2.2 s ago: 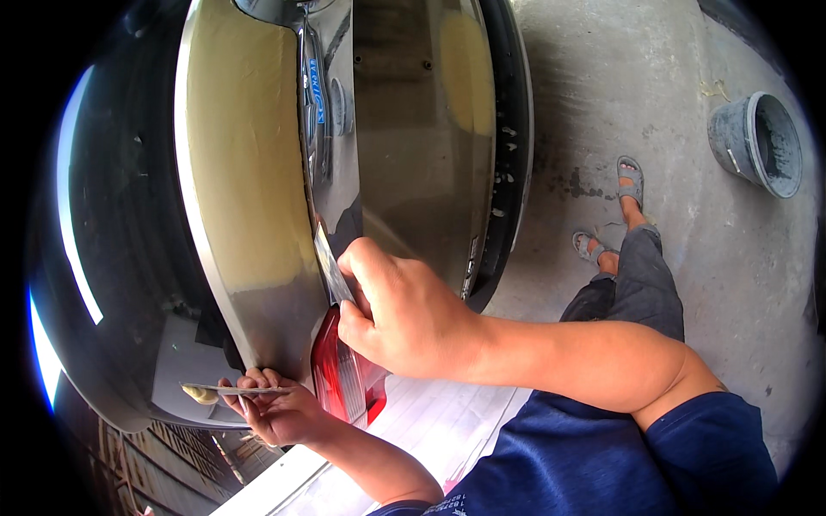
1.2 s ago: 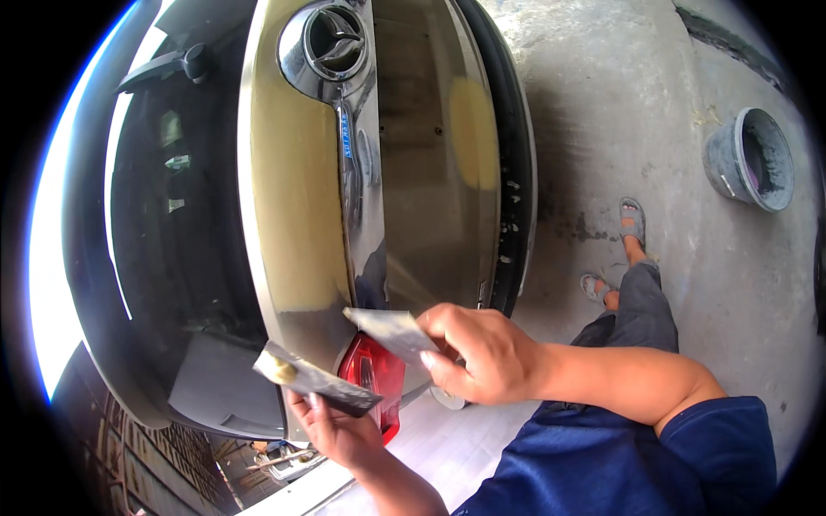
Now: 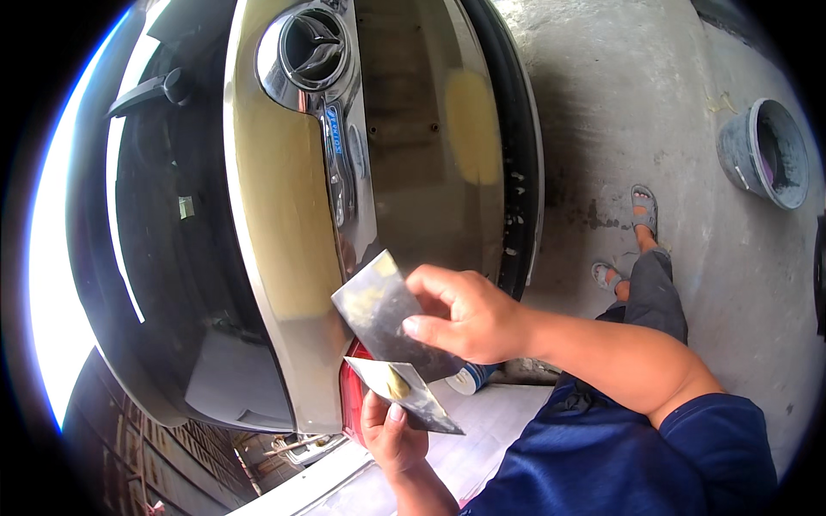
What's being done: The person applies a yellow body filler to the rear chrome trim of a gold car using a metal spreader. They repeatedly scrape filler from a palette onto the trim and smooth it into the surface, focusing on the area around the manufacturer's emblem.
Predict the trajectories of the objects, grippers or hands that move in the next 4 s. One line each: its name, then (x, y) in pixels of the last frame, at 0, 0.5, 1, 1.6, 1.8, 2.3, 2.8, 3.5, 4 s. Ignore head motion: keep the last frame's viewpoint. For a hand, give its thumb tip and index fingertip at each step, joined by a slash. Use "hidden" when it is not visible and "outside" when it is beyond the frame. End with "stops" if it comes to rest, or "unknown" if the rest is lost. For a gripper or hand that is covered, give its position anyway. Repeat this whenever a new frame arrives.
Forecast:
metal filler palette plate: (404, 395) (379, 428) (377, 421) (378, 417) (376, 420) (380, 427) (391, 429) (479, 337) (493, 291)
metal spreader blade: (391, 319) (363, 376) (363, 367) (366, 363) (362, 365) (367, 376) (373, 377) (471, 263) (479, 205)
left hand: (399, 411)/(380, 371) (381, 442)/(363, 411) (383, 429)/(358, 397) (380, 426)/(359, 397) (379, 427)/(357, 399) (382, 435)/(363, 408) (394, 439)/(376, 407) (464, 354)/(467, 318) (472, 307)/(482, 268)
right hand: (411, 327)/(410, 308) (346, 197)/(375, 203) (428, 237)/(420, 234) (402, 272)/(372, 221) (398, 259)/(372, 203) (391, 278)/(370, 221) (409, 248)/(391, 198) (557, 251)/(551, 245) (538, 195)/(557, 196)

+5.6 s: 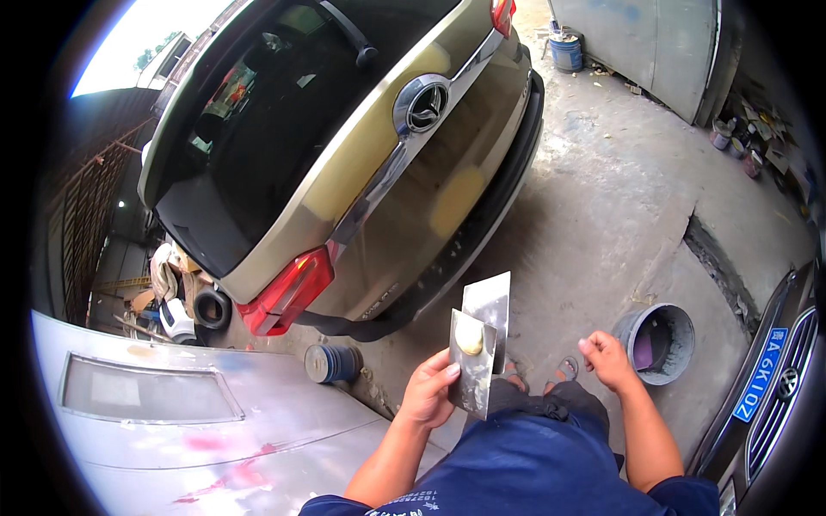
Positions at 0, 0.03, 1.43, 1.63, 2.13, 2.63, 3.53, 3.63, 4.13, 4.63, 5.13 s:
metal filler palette plate: (472, 362) (473, 365) (494, 371) (495, 370) (496, 364) (494, 366) (541, 333) (519, 315) (531, 314) (522, 352) (514, 380)
metal spreader blade: (489, 313) (489, 315) (508, 317) (507, 314) (511, 308) (509, 308) (578, 268) (608, 267) (577, 343) (600, 335) (550, 364)
left hand: (458, 368)/(471, 343) (459, 370)/(471, 345) (483, 381)/(490, 352) (483, 379)/(490, 350) (486, 372)/(491, 344) (483, 372)/(489, 343) (524, 345)/(529, 317) (506, 334)/(505, 307) (528, 356)/(521, 306) (531, 371)/(547, 349) (502, 380)/(509, 352)
right hand: (580, 344)/(586, 353) (584, 340)/(589, 350) (598, 350)/(604, 354) (605, 341)/(606, 351) (603, 346)/(605, 339) (602, 342)/(601, 339) (596, 277)/(588, 259) (622, 268)/(613, 243) (594, 340)/(588, 310) (617, 339)/(614, 298) (588, 379)/(564, 389)

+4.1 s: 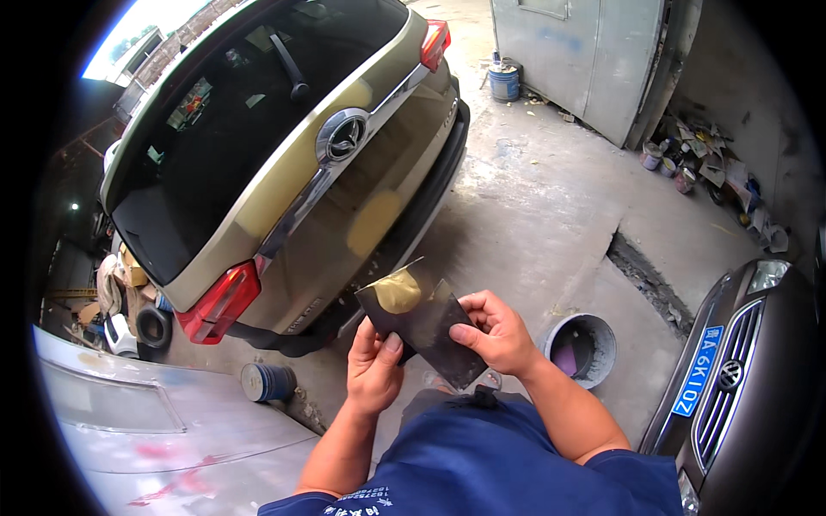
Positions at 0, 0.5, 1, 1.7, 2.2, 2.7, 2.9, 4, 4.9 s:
metal filler palette plate: (392, 307) (393, 341) (394, 369) (390, 341) (392, 333) (394, 335) (415, 334) (455, 221) (428, 217)
metal spreader blade: (443, 335) (449, 323) (406, 346) (445, 323) (445, 334) (471, 360) (471, 335) (540, 253) (504, 203)
left hand: (392, 341)/(383, 300) (409, 362)/(421, 343) (382, 369)/(390, 345) (389, 353)/(375, 329) (391, 345)/(373, 325) (388, 343)/(381, 323) (409, 340)/(407, 313) (446, 225)/(445, 212) (412, 221)/(417, 213)
right hand: (456, 332)/(453, 308) (466, 327)/(459, 292) (445, 362)/(416, 366) (456, 338)/(455, 296) (456, 355)/(439, 328) (473, 348)/(466, 328) (464, 325)/(464, 318) (544, 252)/(541, 238) (512, 199)/(503, 191)

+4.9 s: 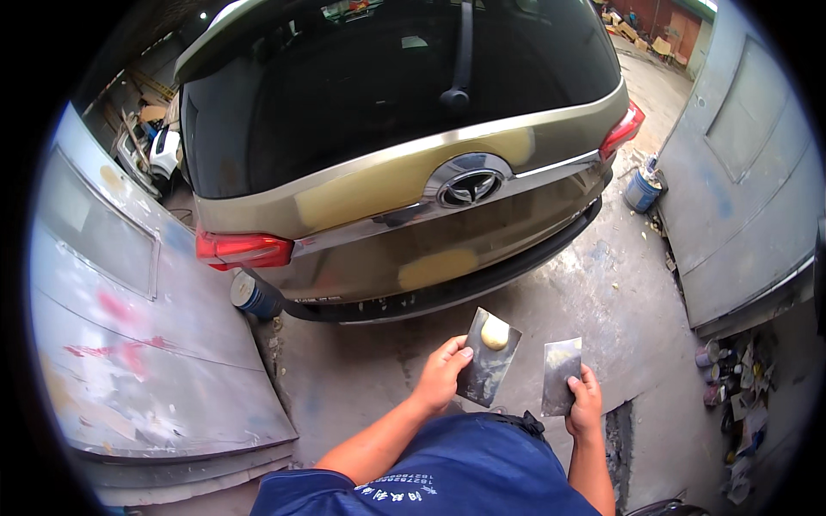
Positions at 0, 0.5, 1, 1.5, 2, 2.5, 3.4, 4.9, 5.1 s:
metal filler palette plate: (487, 356) (426, 348) (415, 349) (429, 346) (416, 341) (412, 342) (629, 355) (782, 335) (787, 343)
metal spreader blade: (561, 377) (498, 324) (453, 314) (487, 325) (480, 325) (487, 324) (647, 380) (767, 361) (780, 362)
left hand: (468, 350)/(479, 340) (403, 317)/(413, 322) (392, 327)/(399, 328) (398, 328)/(406, 334) (386, 328)/(394, 332) (394, 320)/(400, 326) (622, 339)/(625, 344) (780, 337)/(782, 334) (785, 343)/(787, 342)
right hand: (570, 380)/(570, 363) (510, 327)/(506, 316) (468, 313)/(468, 308) (500, 314)/(499, 316) (493, 316)/(493, 319) (499, 331)/(502, 323) (650, 394)/(651, 387) (767, 366)/(770, 364) (780, 365)/(783, 363)

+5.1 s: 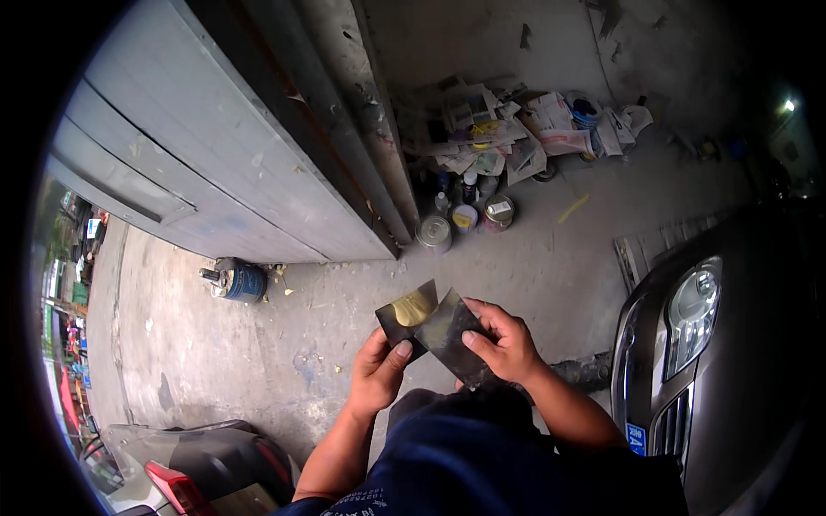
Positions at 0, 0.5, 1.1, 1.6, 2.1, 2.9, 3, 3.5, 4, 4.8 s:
metal filler palette plate: (409, 322) (409, 245) (375, 211) (382, 185) (345, 209) (344, 264) (351, 255) (351, 261) (346, 257) (341, 263)
metal spreader blade: (457, 339) (449, 207) (387, 167) (420, 145) (376, 185) (402, 236) (399, 236) (370, 201) (371, 219) (381, 246)
left hand: (406, 347)/(408, 318) (401, 259)/(404, 240) (362, 216)/(366, 202) (381, 189)/(364, 189) (349, 214)/(335, 215) (341, 267)/(330, 267) (351, 257)/(338, 259) (352, 266)/(339, 272) (351, 258)/(335, 264) (347, 267)/(332, 273)
right hand: (466, 337)/(465, 303) (462, 214)/(460, 180) (412, 179)/(395, 169) (432, 147)/(420, 133) (391, 189)/(369, 185) (392, 228)/(379, 231) (389, 231)/(382, 240) (372, 200)/(368, 191) (388, 223)/(357, 212) (409, 245)/(379, 238)

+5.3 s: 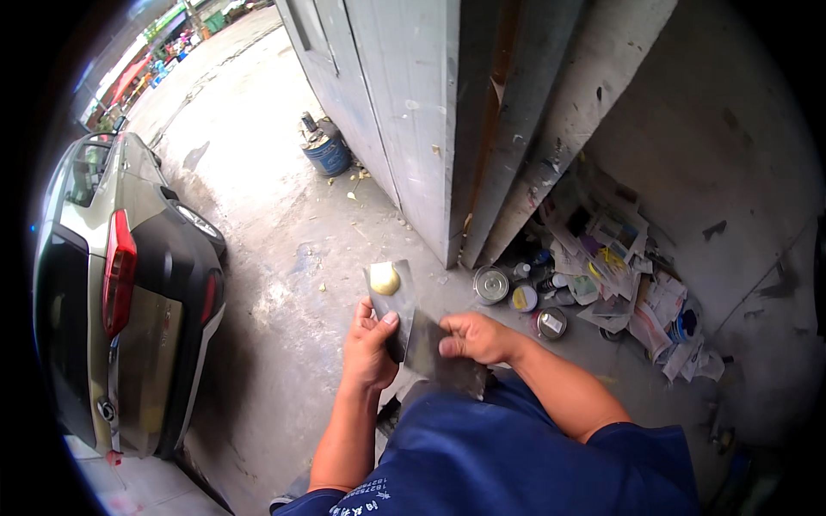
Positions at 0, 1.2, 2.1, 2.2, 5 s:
metal filler palette plate: (392, 307) (365, 304) (477, 321) (496, 332) (499, 353)
metal spreader blade: (443, 355) (463, 323) (544, 321) (546, 311) (483, 294)
left hand: (394, 317)/(386, 297) (359, 315)/(352, 290) (477, 336)/(481, 315) (489, 342)/(492, 320) (492, 362)/(492, 334)
right hand: (442, 347)/(432, 346) (473, 325)/(470, 313) (553, 326)/(546, 305) (555, 317)/(548, 298) unknown

